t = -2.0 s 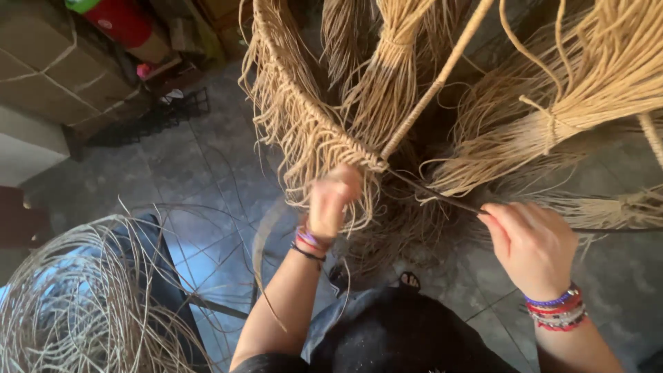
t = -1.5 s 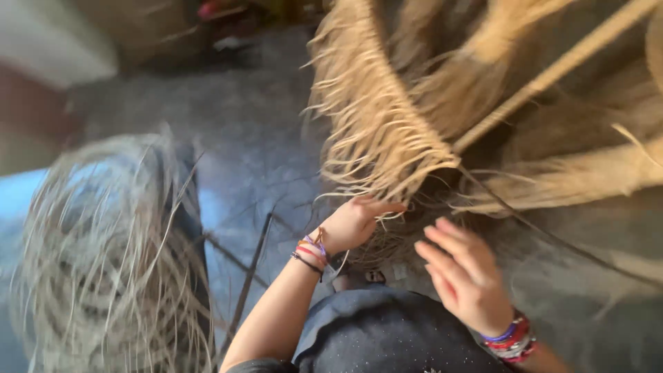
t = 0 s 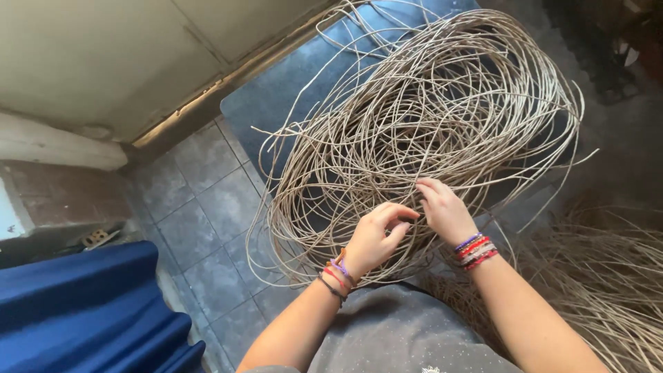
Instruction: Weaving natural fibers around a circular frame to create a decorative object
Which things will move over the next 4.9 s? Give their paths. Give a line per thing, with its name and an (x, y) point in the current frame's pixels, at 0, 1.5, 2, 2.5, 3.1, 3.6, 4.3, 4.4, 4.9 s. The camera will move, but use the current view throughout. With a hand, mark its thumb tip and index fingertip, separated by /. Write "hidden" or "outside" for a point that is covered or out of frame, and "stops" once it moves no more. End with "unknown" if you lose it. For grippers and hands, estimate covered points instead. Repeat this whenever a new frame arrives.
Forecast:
tan fiber strand: (423, 192) (490, 225) (506, 259) (478, 200) (495, 245) (490, 256) (536, 272) (541, 267) (551, 289)
left hand: (406, 225)/(417, 216) (493, 229)/(504, 249) (466, 178)/(477, 181) (539, 316)/(525, 309) (460, 183)/(474, 195) (463, 189)/(474, 195) (502, 213)/(522, 218) (534, 249)/(545, 250) (572, 285)/(599, 284)
right hand: (423, 202)/(417, 187) (523, 254)/(503, 240) (525, 290)/(534, 305) (492, 222)/(477, 211) (523, 275)/(505, 271) (545, 259)/(514, 259) (562, 278)/(534, 288) (547, 271)/(522, 282) (534, 310)/(506, 320)

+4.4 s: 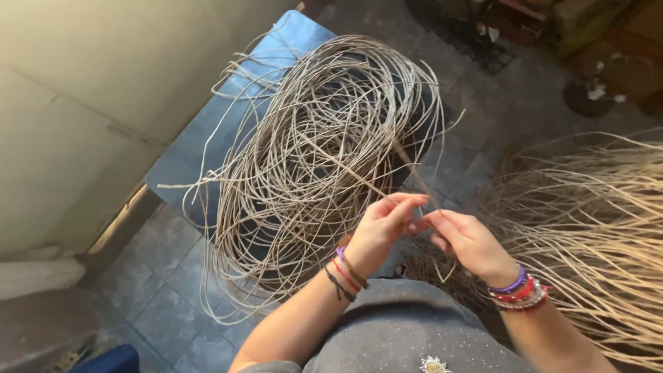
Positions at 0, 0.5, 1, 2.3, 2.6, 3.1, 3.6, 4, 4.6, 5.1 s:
tan fiber strand: (427, 212) (437, 226) (491, 297) outside outside outside outside outside outside outside
left hand: (414, 199)/(424, 198) (437, 214)/(459, 206) (503, 280)/(528, 291) outside outside outside outside outside outside outside
right hand: (434, 214)/(421, 232) (439, 251)/(423, 269) (496, 324)/(482, 320) outside outside outside outside outside outside outside

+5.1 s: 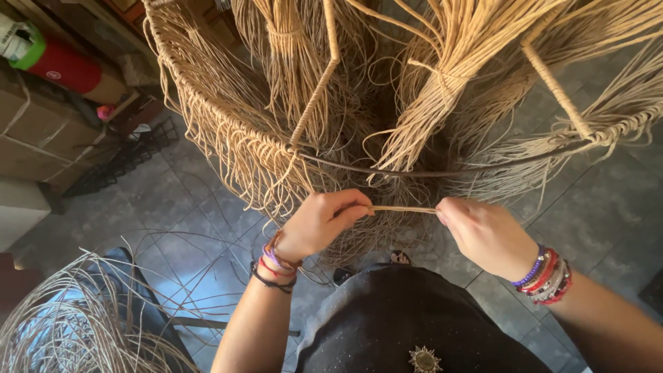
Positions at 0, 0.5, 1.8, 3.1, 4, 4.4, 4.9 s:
tan fiber strand: (404, 209) (412, 152) (418, 180) (408, 198) (404, 195) (397, 192) (394, 191)
left hand: (364, 210)/(370, 209) (400, 219)/(403, 185) (412, 203)/(408, 202) (411, 216)/(421, 218) (399, 240)/(385, 253) (406, 231)/(402, 230) (393, 232)/(377, 239)
right hand: (447, 218)/(449, 221) (433, 162)/(425, 151) (433, 200)/(428, 196) (425, 203)/(422, 197) (417, 197)/(415, 195) (408, 200)/(405, 197) (403, 198)/(399, 193)

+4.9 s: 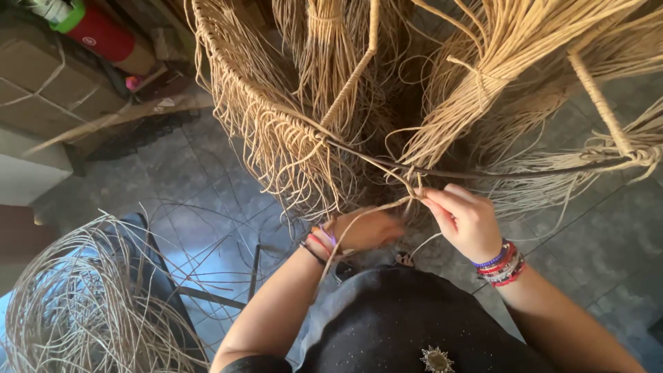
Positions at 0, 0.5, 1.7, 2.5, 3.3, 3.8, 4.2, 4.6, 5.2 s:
tan fiber strand: (413, 192) (409, 189) (402, 195) (396, 171) (373, 188) (323, 166) (348, 182) hidden hidden
circular metal frame with fiber fringe: (430, 83) (430, 83) (430, 83) (430, 83) (427, 77) (421, 67) (390, 70) (390, 70) hidden
left hand: (407, 233)/(390, 238) (415, 203)/(412, 220) (379, 202)/(399, 183) (341, 90)/(349, 128) (350, 190)/(358, 225) (326, 185)/(333, 199) (326, 226)/(351, 205) (220, 291)/(230, 280) outside/(104, 371)
right hand: (423, 200)/(419, 194) (424, 199)/(418, 197) (412, 203)/(408, 209) (417, 212)/(407, 221) (425, 179)/(437, 180) (427, 172)/(436, 169) (382, 222)/(370, 199) (257, 303)/(233, 299) (139, 354)/(120, 358)

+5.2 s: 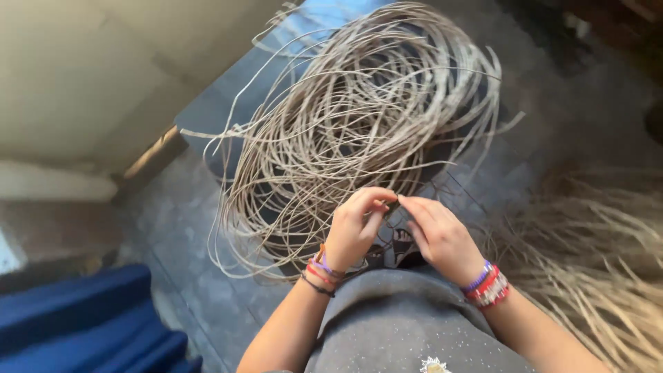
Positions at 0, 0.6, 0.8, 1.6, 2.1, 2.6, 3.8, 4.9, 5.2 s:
tan fiber strand: hidden (369, 156) (381, 166) (383, 152) (395, 203) (359, 211) (399, 249) (448, 290) (458, 339)
left hand: (381, 206)/(396, 199) (360, 210)/(379, 209) (333, 185)/(366, 170) (379, 156)/(395, 170) (338, 167)/(366, 153) (400, 234)/(406, 231) (367, 193)/(396, 203) (426, 274)/(456, 287) (482, 349)/(518, 364)
right hand: (408, 221)/(400, 200) (370, 170)/(359, 163) (387, 158)/(390, 150) (432, 196)/(415, 190) (415, 210)/(403, 206) (347, 207)/(344, 180) (409, 263)/(392, 270) (458, 290)/(453, 282) (456, 339)/(448, 330)

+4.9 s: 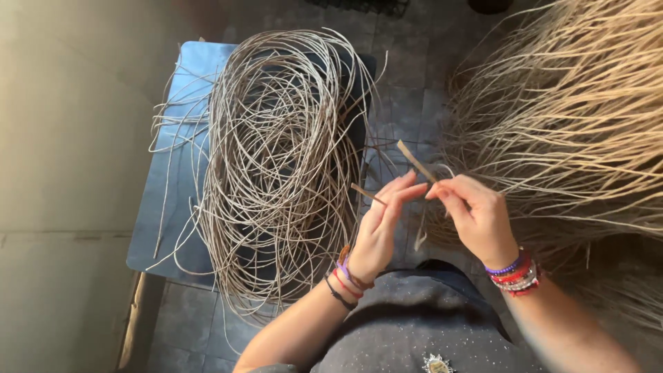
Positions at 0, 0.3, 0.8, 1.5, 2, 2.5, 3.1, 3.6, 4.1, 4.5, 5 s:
tan fiber strand: (427, 197) (466, 226) (605, 287) outside outside outside outside outside outside outside outside
left hand: (400, 197)/(428, 188) (480, 212)/(511, 201) (580, 218)/(610, 218) (646, 325)/(655, 327) outside outside outside outside outside outside outside
right hand: (434, 192)/(428, 191) (469, 230)/(458, 230) (603, 303)/(585, 303) outside outside outside outside outside outside outside outside

